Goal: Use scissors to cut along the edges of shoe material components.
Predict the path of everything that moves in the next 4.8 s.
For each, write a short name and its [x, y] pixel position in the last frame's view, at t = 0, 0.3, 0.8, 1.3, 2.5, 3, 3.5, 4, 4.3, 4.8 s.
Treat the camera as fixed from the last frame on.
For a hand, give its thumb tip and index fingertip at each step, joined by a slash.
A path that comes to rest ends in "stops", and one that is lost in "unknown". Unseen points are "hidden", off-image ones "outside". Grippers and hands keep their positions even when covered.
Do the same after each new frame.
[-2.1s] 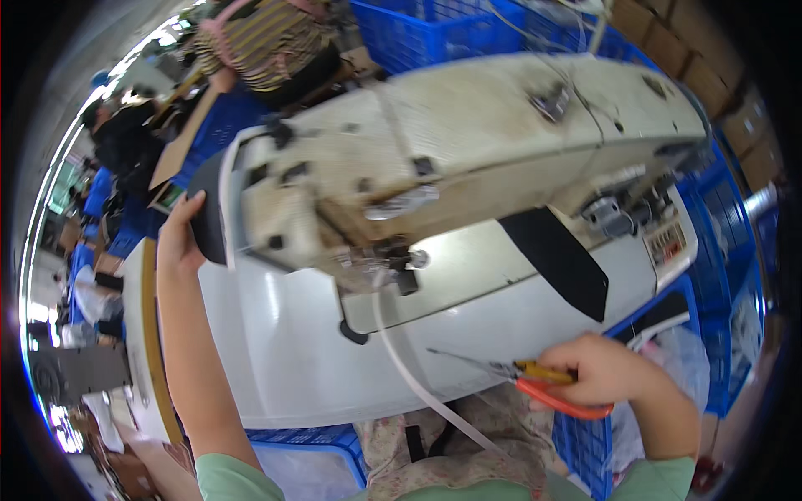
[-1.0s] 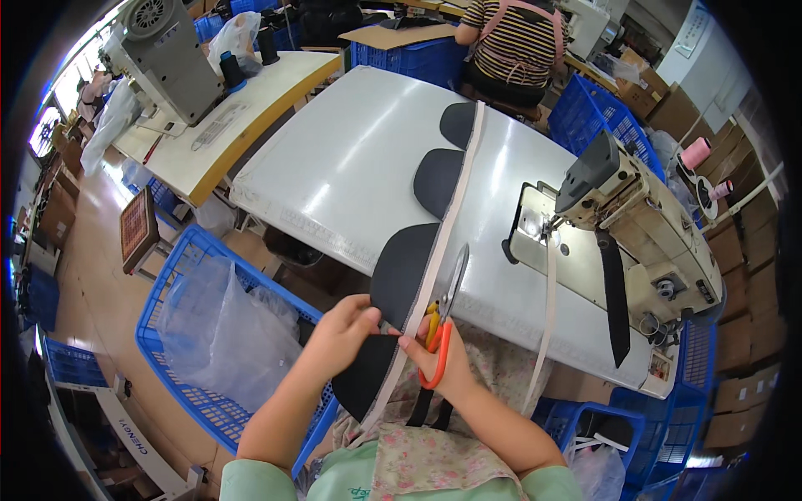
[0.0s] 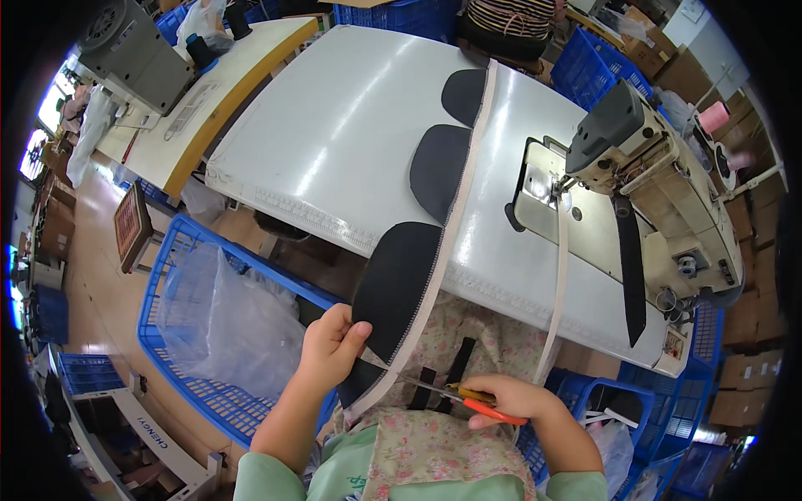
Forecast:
orange and yellow scissors: [464, 398] [455, 401] [451, 401] [420, 411] [386, 402] [362, 301] [348, 347] [401, 398] [384, 348] [392, 410]
chain of black shoe pieces on pale tape: [435, 244] [438, 251] [442, 253] [414, 233] [393, 215] [395, 207] [389, 215] [397, 230] [407, 230] [383, 231]
black shoe piece with pale trim: [361, 385] [364, 389] [366, 389] [334, 406] [314, 397] [301, 395] [305, 390] hidden hidden hidden
left hand: [368, 322]/[357, 329] [369, 329]/[355, 337] [372, 328]/[359, 336] [329, 348]/[323, 357] [304, 339]/[304, 347] [295, 349]/[293, 356] [286, 310]/[296, 302] [305, 384]/[305, 378] [316, 398]/[318, 386] [307, 326]/[307, 319]
right hand: [464, 427]/[463, 401] [453, 429]/[457, 409] [449, 426]/[457, 410] [418, 439]/[431, 420] [377, 422]/[395, 414] [339, 319]/[361, 306] [333, 353]/[347, 344] [391, 417]/[403, 395] [349, 362]/[370, 362] [387, 429]/[398, 399]

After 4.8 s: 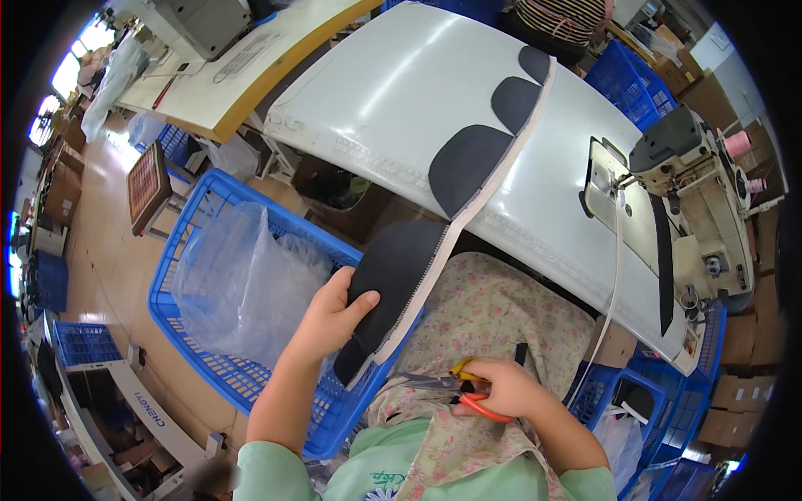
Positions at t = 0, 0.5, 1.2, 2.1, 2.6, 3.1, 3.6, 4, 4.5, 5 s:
orange and yellow scissors: [459, 387] [443, 379] [455, 388] [463, 388] [476, 325] [459, 382] [455, 381] [463, 368] [515, 294] [506, 251]
chain of black shoe pieces on pale tape: [470, 200] [464, 200] [458, 195] [480, 200] [494, 207] [487, 209] [488, 202] [449, 213] [446, 239] [437, 223]
black shoe piece with pale trim: hidden hidden hidden [359, 361] [370, 366] [359, 372] [380, 371] [353, 358] stops
left hand: [377, 295]/[374, 288] [383, 294]/[375, 285] [358, 307]/[356, 296] [368, 357]/[363, 345] [381, 367]/[378, 360] [387, 315]/[372, 312] [401, 317]/[379, 322] [409, 311]/[386, 316] [398, 342]/[384, 347] [368, 359]/[353, 361]
right hand: [454, 408]/[463, 376] [434, 407]/[461, 385] [448, 416]/[468, 390] [462, 413]/[467, 381] [439, 329]/[455, 322] [452, 399]/[468, 380] [445, 403]/[460, 388] [473, 382]/[478, 371] [486, 290]/[485, 285] [492, 251]/[502, 223]

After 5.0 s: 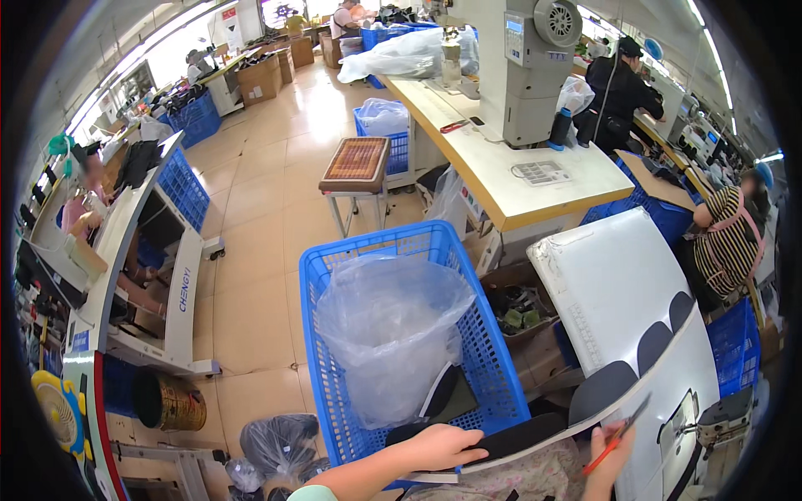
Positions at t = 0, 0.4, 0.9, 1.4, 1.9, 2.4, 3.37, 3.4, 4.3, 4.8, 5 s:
orange and yellow scissors: [617, 438] [642, 359] stops
chain of black shoe pieces on pale tape: [601, 401] [604, 396] [619, 392] [638, 367] [659, 333] stops
left hand: [487, 453]/[468, 446] [484, 436]/[472, 431] [461, 421]/[456, 415] [344, 380]/[319, 353] [325, 378]/[304, 355] [471, 244]/[441, 215] [499, 236]/[469, 200] [499, 237]/[468, 202] [500, 243]/[468, 202] stops
right hand: [597, 435]/[615, 421] [643, 376]/[654, 363] [645, 373]/[651, 363] [632, 324]/[640, 311] [565, 282]/[579, 241] [527, 251]/[533, 206] stops

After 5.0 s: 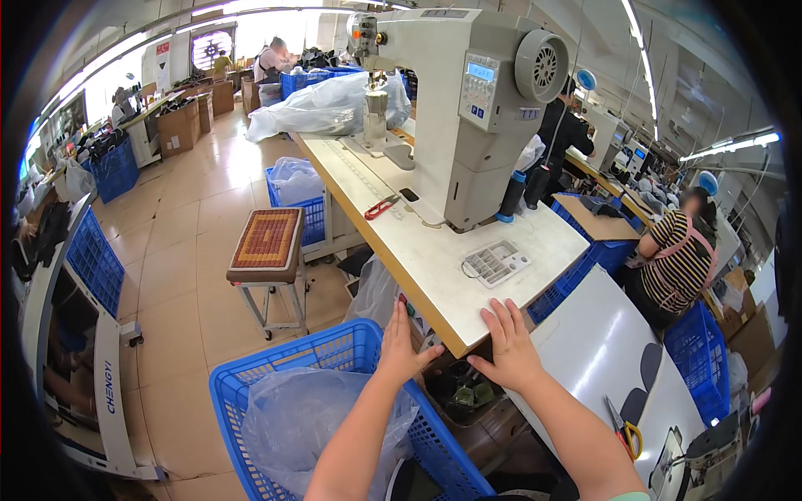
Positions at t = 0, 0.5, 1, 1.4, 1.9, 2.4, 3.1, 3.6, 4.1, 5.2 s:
orange and yellow scissors: [624, 430] [624, 430] [624, 430] [624, 430] [624, 430] [624, 430] [611, 428] [633, 456] outside outside
chain of black shoe pieces on pale tape: [638, 403] [638, 403] [638, 403] [638, 403] [638, 403] [638, 403] [591, 473] [593, 474] [619, 481] [630, 489]
left hand: [442, 350]/[397, 303] [413, 430]/[407, 417] outside outside outside outside/[490, 494] [532, 498]/[527, 495] [546, 497]/[534, 498] outside outside
right hand: [473, 360]/[485, 311] [473, 358]/[483, 312] [534, 449]/[534, 436] outside/[635, 498] outside [623, 490]/[623, 479] [608, 448]/[618, 435] [627, 476]/[634, 460] outside outside

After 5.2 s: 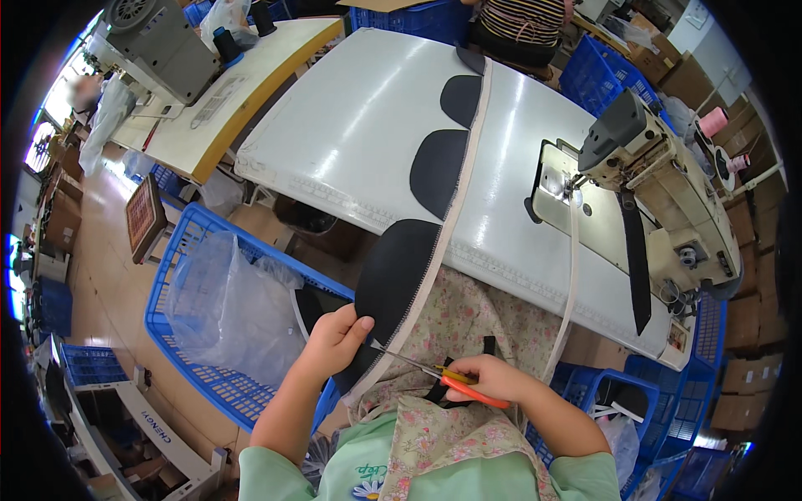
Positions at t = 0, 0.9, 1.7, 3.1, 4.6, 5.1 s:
orange and yellow scissors: [445, 378] [472, 303] [414, 338] [469, 363] [446, 364] [462, 349]
chain of black shoe pieces on pale tape: [436, 225] [432, 215] [413, 218] [459, 240] [443, 233] [460, 212]
black shoe piece with pale trim: [357, 373] [338, 392] [365, 355] [308, 370] [330, 361] hidden
black shoe piece with pale trim: hidden hidden hidden [402, 367] [383, 364] [379, 387]
left hand: [371, 318]/[366, 324] [343, 346]/[342, 359] [360, 302]/[350, 328] [300, 353]/[303, 343] [319, 330]/[317, 327] [385, 401]/[381, 387]
right hand: [443, 398]/[448, 386] [443, 320]/[455, 310] [384, 350]/[397, 344] [436, 370]/[459, 360] [413, 368]/[430, 363] [417, 355]/[438, 351]

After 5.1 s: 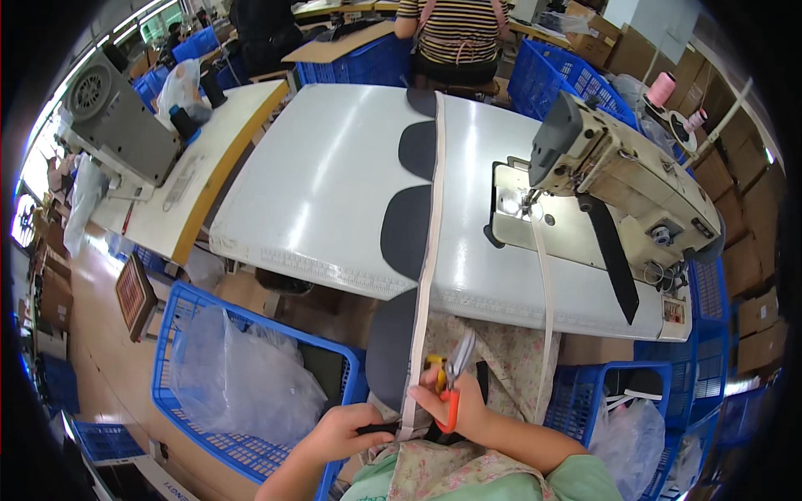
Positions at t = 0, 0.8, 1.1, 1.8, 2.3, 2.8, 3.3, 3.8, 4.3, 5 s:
orange and yellow scissors: [449, 381] [481, 431] [469, 431] [469, 433] [474, 440] [416, 334] [427, 412] [470, 427] [485, 425] [420, 403]
chain of black shoe pieces on pale tape: [417, 257] [401, 286] [410, 288] [416, 282] [418, 278] [403, 265] [410, 270] [435, 278] [422, 279] [419, 267]
black shoe piece with pale trim: [380, 430] [367, 441] [374, 442] [379, 441] [378, 444] [329, 426] [359, 424] [383, 434] [374, 439] [367, 423]
left hand: [388, 441]/[382, 429] [376, 450]/[364, 435] [383, 451]/[368, 437] [387, 451]/[370, 438] [384, 453]/[369, 439] [330, 424]/[313, 421] [380, 430]/[364, 416] [397, 443]/[378, 430] [388, 448]/[369, 433] [380, 409]/[363, 391]
right hand: [408, 394]/[428, 387] [485, 458]/[480, 425] [474, 456]/[479, 427] [470, 457]/[488, 431] [480, 460]/[499, 438] [383, 354]/[401, 344] [413, 430]/[422, 412] [471, 451]/[480, 426] [490, 447]/[499, 426] [398, 411]/[408, 405]

